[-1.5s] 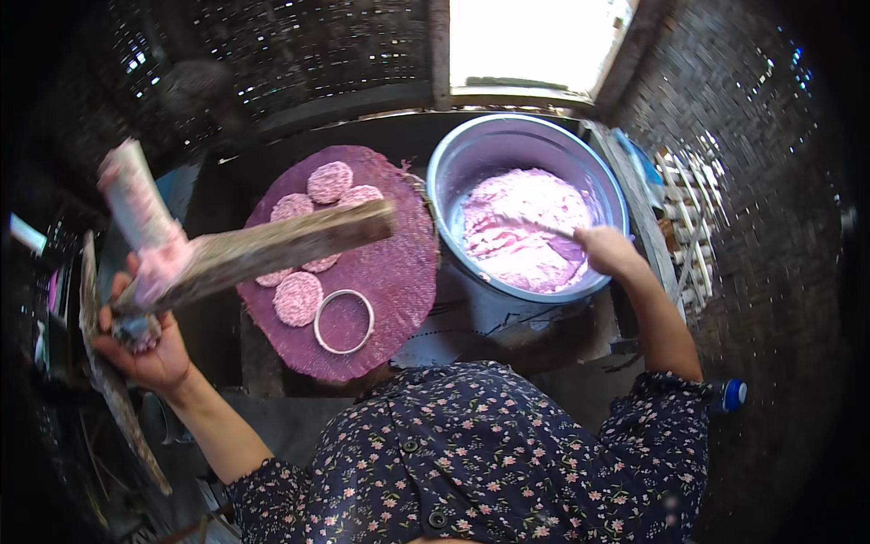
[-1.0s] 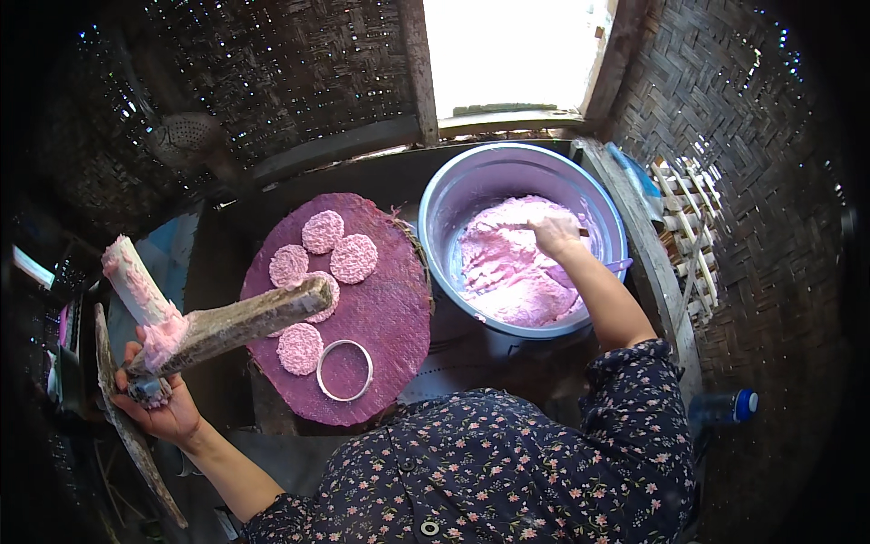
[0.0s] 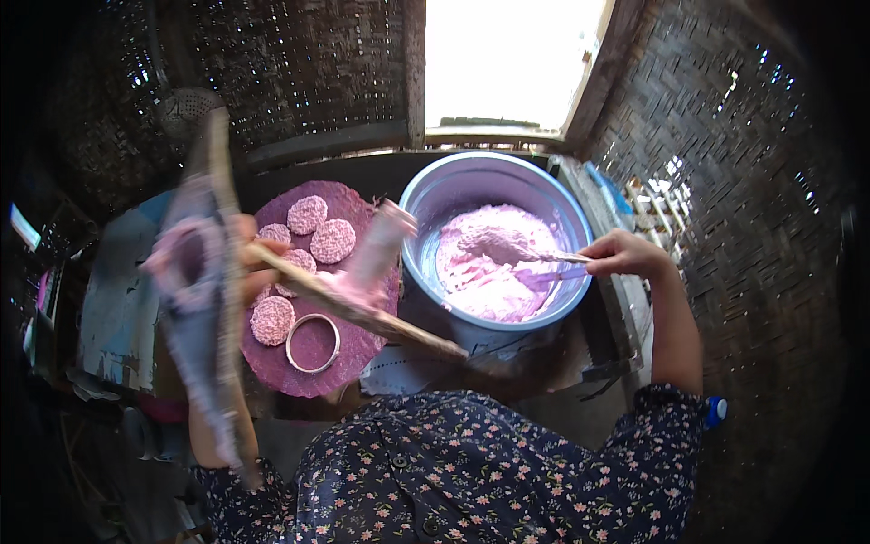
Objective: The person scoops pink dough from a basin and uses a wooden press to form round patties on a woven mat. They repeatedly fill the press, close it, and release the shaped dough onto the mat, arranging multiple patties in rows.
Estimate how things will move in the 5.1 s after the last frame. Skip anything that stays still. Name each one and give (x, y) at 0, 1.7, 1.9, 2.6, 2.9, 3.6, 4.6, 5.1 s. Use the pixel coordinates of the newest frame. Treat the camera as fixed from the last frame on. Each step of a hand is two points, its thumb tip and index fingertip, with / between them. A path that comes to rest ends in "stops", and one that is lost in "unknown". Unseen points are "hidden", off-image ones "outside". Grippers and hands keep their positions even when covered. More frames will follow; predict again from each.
wooden press plunger with white piston: (349, 299) (433, 306) (435, 305) (441, 321) (419, 313) (419, 314) (444, 296) (433, 292)
wooden press body with metal barrel: (197, 265) (425, 231) (418, 227) (447, 236) (417, 230) (429, 222) (426, 202) (409, 198)
wooden-handled spatula knife: (557, 257) (559, 227) (548, 206) (529, 228) (500, 229) (499, 221) (502, 243) (489, 259)
left hand: (269, 274)/(244, 254) (439, 245)/(440, 220) (433, 245)/(441, 211) (444, 261)/(437, 230) (423, 250)/(423, 227) (432, 243)/(425, 227) (436, 217)/(435, 195) (412, 202)/(420, 193)
right hand: (587, 271)/(579, 265) (580, 242)/(587, 219) (584, 231)/(594, 205) (548, 234)/(567, 230) (534, 237)/(530, 224) (532, 228)/(533, 218) (514, 266)/(526, 251) (505, 283)/(515, 263)

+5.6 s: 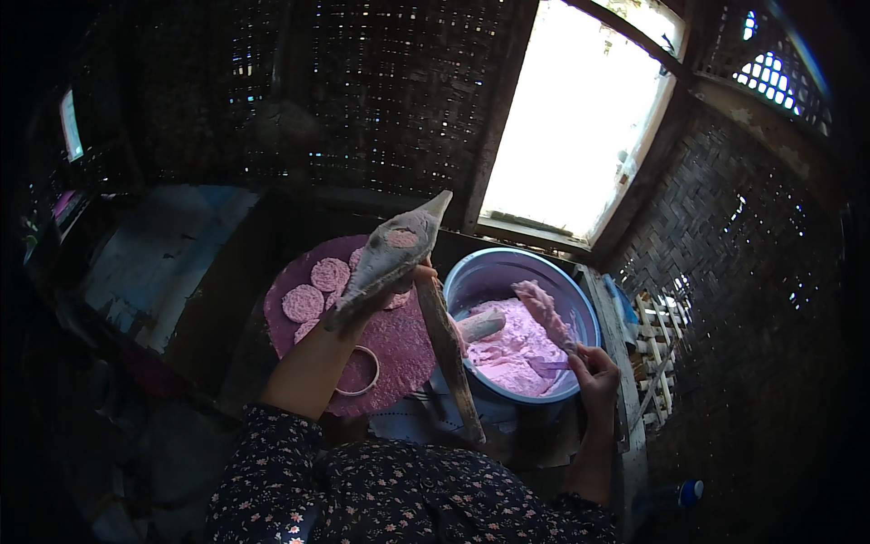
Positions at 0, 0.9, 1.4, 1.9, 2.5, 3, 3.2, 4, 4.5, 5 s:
wooden press plunger with white piston: (446, 340) (438, 303) (374, 320) (422, 290) (405, 297) (373, 309) (371, 295) (375, 315) (396, 273) (203, 367)
wooden press body with metal barrel: (394, 249) (339, 326) (362, 341) (340, 336) (375, 345) (349, 345) (356, 328) (360, 343) (372, 296) (244, 366)
wooden-handled spatula knife: (557, 330) (534, 361) (520, 378) stops
left hand: (432, 278)/(426, 262) (354, 351)/(351, 316) (373, 373)/(367, 332) (281, 311)/(317, 226) (280, 245)/(312, 227) (247, 262)/(270, 245) (254, 247)/(277, 235) (259, 267)/(284, 260) (322, 307)/(344, 273) (225, 337)/(249, 348)
right hand: (570, 363)/(576, 350) (419, 358)/(449, 244) (378, 388)/(359, 305) (464, 343)/(398, 371) (463, 302)/(434, 362) (433, 323)/(406, 352) (425, 312)/(415, 338) (419, 339)/(415, 340) (428, 315)/(414, 304) (387, 359)/(399, 359)

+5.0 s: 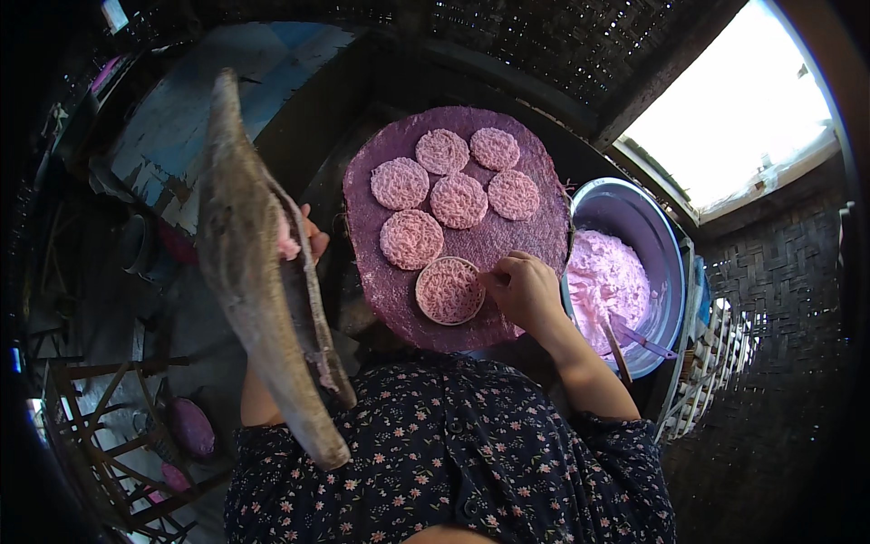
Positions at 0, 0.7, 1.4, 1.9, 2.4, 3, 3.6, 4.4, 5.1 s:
wooden press plunger with white piston: (245, 252) (240, 257) (248, 250) (503, 198) (577, 211) (524, 197) (530, 221) (571, 182) (239, 233)
wooden press body with metal barrel: (299, 252) (296, 261) (306, 257) (452, 213) (538, 231) (497, 218) (508, 238) (540, 194) (287, 250)
round ring mold: (450, 290) (474, 270) (494, 248) (492, 249) stops
left hand: (279, 213)/(309, 228) (278, 226)/(303, 237) (287, 237)/(315, 231) (453, 226)/(446, 188) (439, 71)/(507, 68) (397, 82)/(451, 77) (415, 107)/(466, 108) (428, 92)/(497, 99) (234, 207)/(265, 187)
right hand: (484, 277)/(496, 278) (510, 266)/(516, 268) (528, 248)/(534, 250) (548, 266)/(481, 281) (619, 237)/(571, 283) (572, 219)/(550, 263) (581, 252)/(577, 298) (616, 227)/(587, 229) (517, 245)/(529, 246)

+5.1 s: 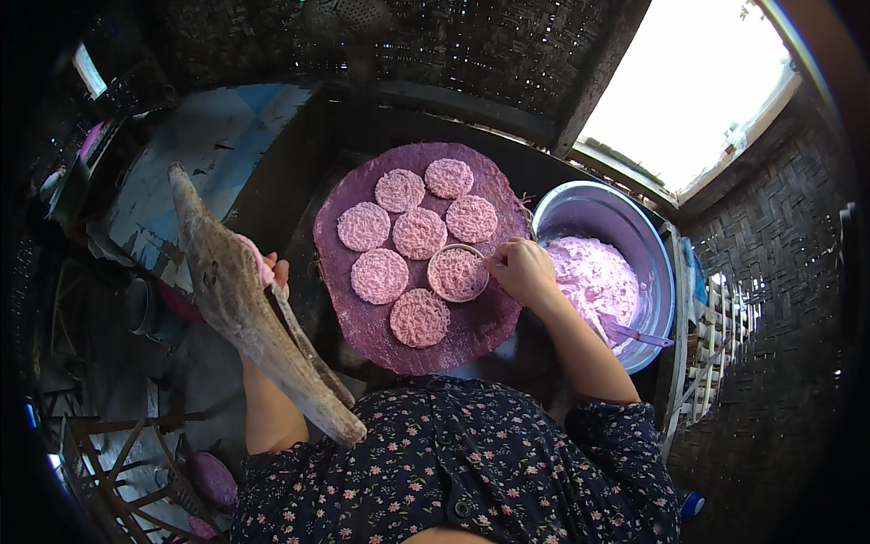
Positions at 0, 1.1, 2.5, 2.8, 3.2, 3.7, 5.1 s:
wooden press plunger with white piston: (231, 288) (225, 293) (624, 325) (700, 387) (708, 302) (210, 214) (141, 247)
wooden press body with metal barrel: (276, 299) (267, 306) (567, 268) (501, 272) (414, 253) (140, 307) (129, 330)
wooden-handled spatula knife: (600, 330) (600, 330) (600, 330) (600, 330) (600, 330) (594, 321) (577, 302)
round ring mold: (458, 272) (506, 260) stops
left hand: (224, 265)/(249, 245) (218, 276)/(241, 264) (538, 259)/(530, 241) (503, 300)/(515, 257) (410, 243)/(471, 203) (128, 310)/(142, 294) (107, 334)/(114, 288)
right hand: (488, 265)/(501, 264) (545, 244)/(555, 251) (603, 257)/(653, 185) (733, 343)/(773, 276) (775, 370)/(777, 351) (588, 325)/(595, 323) (586, 315)/(583, 310)

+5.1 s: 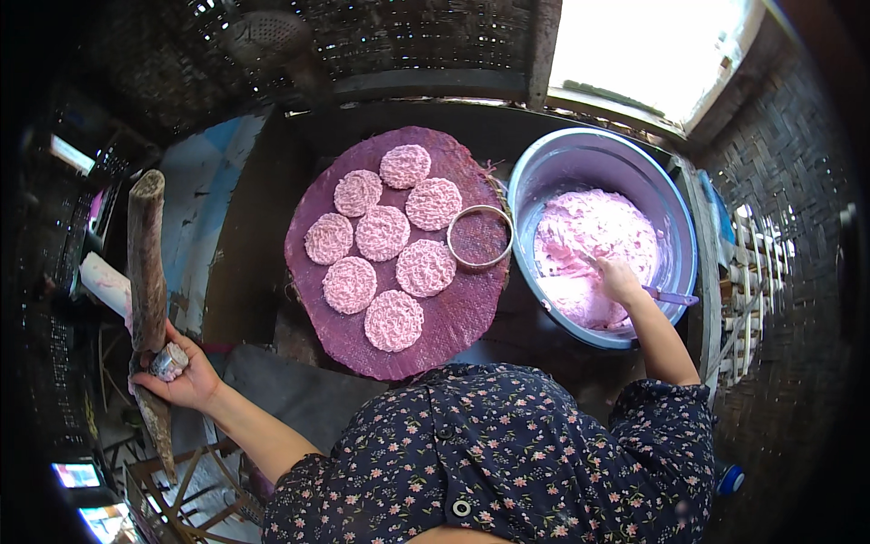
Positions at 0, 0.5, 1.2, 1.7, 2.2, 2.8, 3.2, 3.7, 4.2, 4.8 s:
wooden press plunger with white piston: (147, 306) (273, 311) (506, 370) (522, 317) (528, 320) (523, 336) (526, 337) (575, 311) (562, 318) (556, 302)
wooden press body with metal barrel: (152, 374) (146, 363) (521, 292) (561, 223) (519, 206) (573, 263) (556, 239) (529, 185) (558, 211) (566, 194)
wooden-handled spatula knife: (591, 262) (614, 290) (656, 312) (663, 293) (688, 255) (698, 294) (630, 305) (627, 250) (658, 248) (638, 245)
left hand: (135, 381)/(133, 344) (150, 371)/(145, 329) (526, 335)/(529, 288) (551, 236)/(543, 195) (533, 209)/(543, 183) (560, 282)/(555, 232) (558, 275)/(544, 226) (558, 217)/(562, 191) (548, 228)/(555, 200) (563, 205)/(564, 181)
right hand: (603, 276)/(599, 271) (634, 307)/(636, 309) (696, 356)/(686, 324) (713, 352)/(720, 333) (712, 303)/(733, 276) (737, 339)/(756, 325) (646, 336)/(653, 334) (635, 311)/(638, 290) (660, 298)/(678, 289) (643, 283)/(660, 271)

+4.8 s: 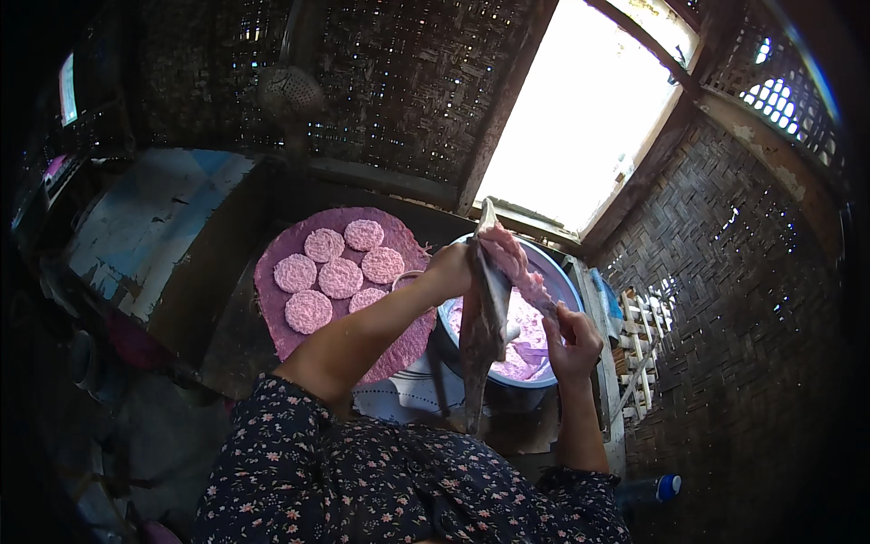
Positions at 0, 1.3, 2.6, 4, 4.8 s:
wooden press plunger with white piston: (478, 347) (440, 283) (444, 260) hidden hidden
wooden press body with metal barrel: (489, 265) (288, 195) (365, 278) hidden hidden
wooden-handled spatula knife: (541, 299) hidden hidden (522, 335) (522, 335)
round ring mold: (408, 284) (408, 284) hidden (424, 304) (485, 340)
left hand: (487, 272)/(488, 257) (340, 194)/(344, 175) (372, 300)/(369, 255) (249, 411)/(250, 405) (230, 329)/(229, 331)
right hand: (547, 321)/(559, 311) (502, 347)/(503, 326) (417, 345)/(440, 237) (445, 319)/(445, 311) (496, 353)/(501, 349)

